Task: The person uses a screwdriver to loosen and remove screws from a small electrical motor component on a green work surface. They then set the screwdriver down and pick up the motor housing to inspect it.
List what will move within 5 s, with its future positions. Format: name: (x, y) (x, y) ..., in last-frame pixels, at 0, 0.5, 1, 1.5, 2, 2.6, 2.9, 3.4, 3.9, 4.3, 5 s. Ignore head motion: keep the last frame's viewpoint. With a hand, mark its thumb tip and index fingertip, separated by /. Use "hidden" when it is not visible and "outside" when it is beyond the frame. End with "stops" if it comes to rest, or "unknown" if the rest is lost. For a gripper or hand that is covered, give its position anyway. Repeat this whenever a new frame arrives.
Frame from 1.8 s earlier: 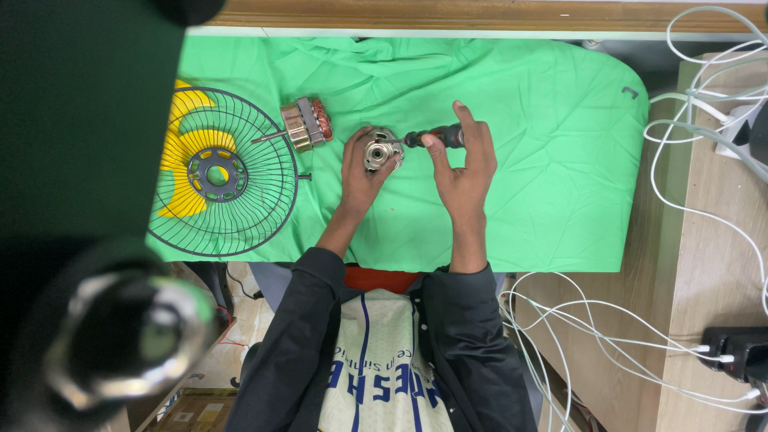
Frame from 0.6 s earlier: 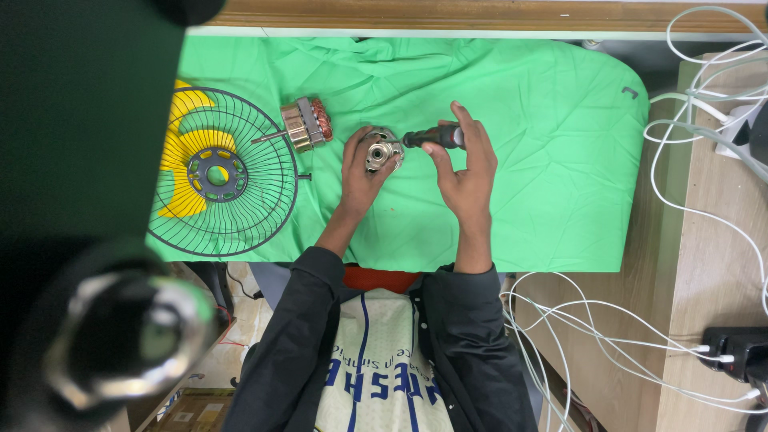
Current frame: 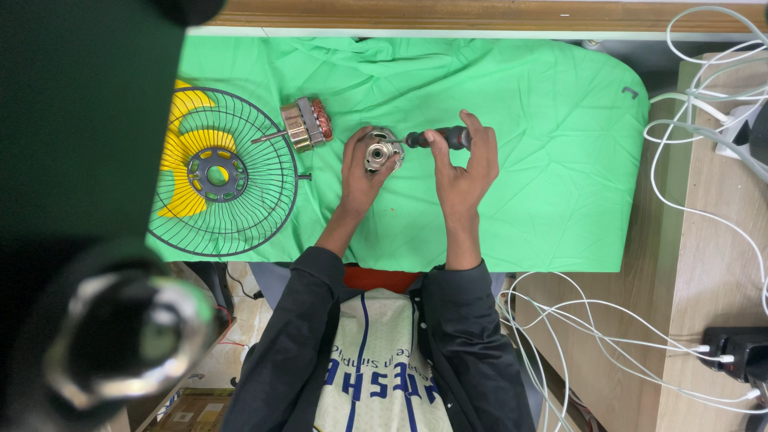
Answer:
left hand: (395, 159)/(376, 137) (394, 159)/(376, 138) (395, 159)/(376, 138) (394, 158)/(375, 138) (395, 158)/(376, 139) (395, 159)/(376, 138) (395, 159)/(376, 139) (394, 159)/(375, 138) (394, 159)/(375, 139) (394, 160)/(374, 138) (402, 175)/(376, 139)
right hand: (434, 140)/(465, 115) (431, 137)/(461, 108) (429, 136)/(464, 101) (436, 141)/(476, 100) (440, 143)/(477, 106) (441, 152)/(465, 113) (437, 139)/(473, 108) (441, 148)/(461, 114) (447, 143)/(469, 107) (435, 145)/(468, 102) (435, 141)/(463, 101)

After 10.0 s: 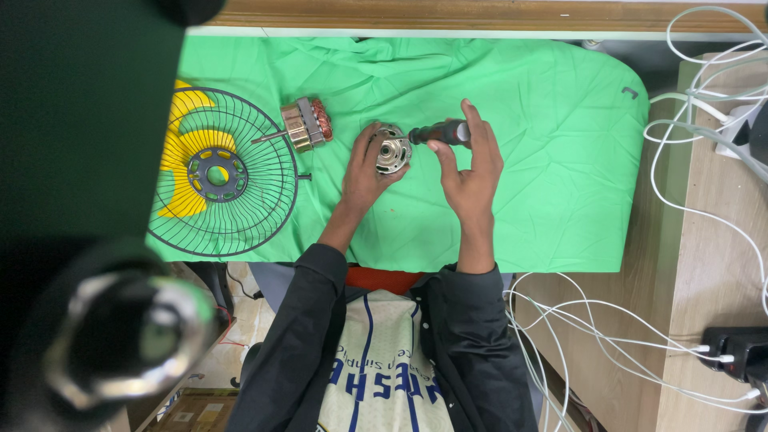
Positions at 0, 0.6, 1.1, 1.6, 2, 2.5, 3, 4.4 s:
right hand: (429, 141)/(465, 100) (429, 134)/(463, 98) (432, 135)/(465, 103) (432, 141)/(472, 94) (434, 141)/(469, 96) (437, 137)/(474, 96) (453, 138)/(486, 101) (421, 142)/(440, 97)

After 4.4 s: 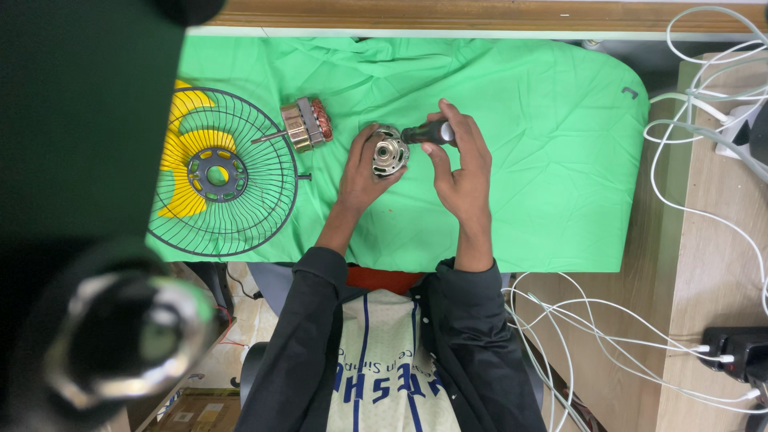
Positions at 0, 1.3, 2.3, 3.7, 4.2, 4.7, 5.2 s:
right hand: (421, 142)/(440, 97) (434, 149)/(468, 109) (431, 146)/(456, 100) (444, 146)/(474, 100) (429, 142)/(455, 103) (426, 136)/(454, 100) (420, 127)/(448, 91)

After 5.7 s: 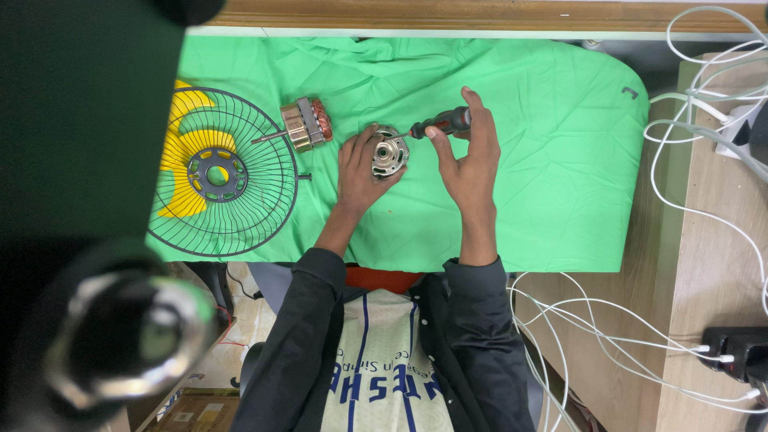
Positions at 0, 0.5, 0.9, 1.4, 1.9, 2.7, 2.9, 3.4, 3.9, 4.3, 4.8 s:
black and red screwdriver: (439, 124) (441, 138) (438, 148) (463, 154) (448, 150) (452, 143) (451, 139) (451, 143) (452, 121) (448, 142) (452, 128)
right hand: (428, 125)/(464, 84) (428, 144)/(465, 112) (424, 154)/(453, 127) (460, 165)/(496, 135) (439, 158)/(474, 126) (432, 138)/(457, 105) (430, 143)/(451, 108) (435, 140)/(471, 112) (441, 125)/(460, 99) (425, 134)/(455, 113) (432, 143)/(462, 104)

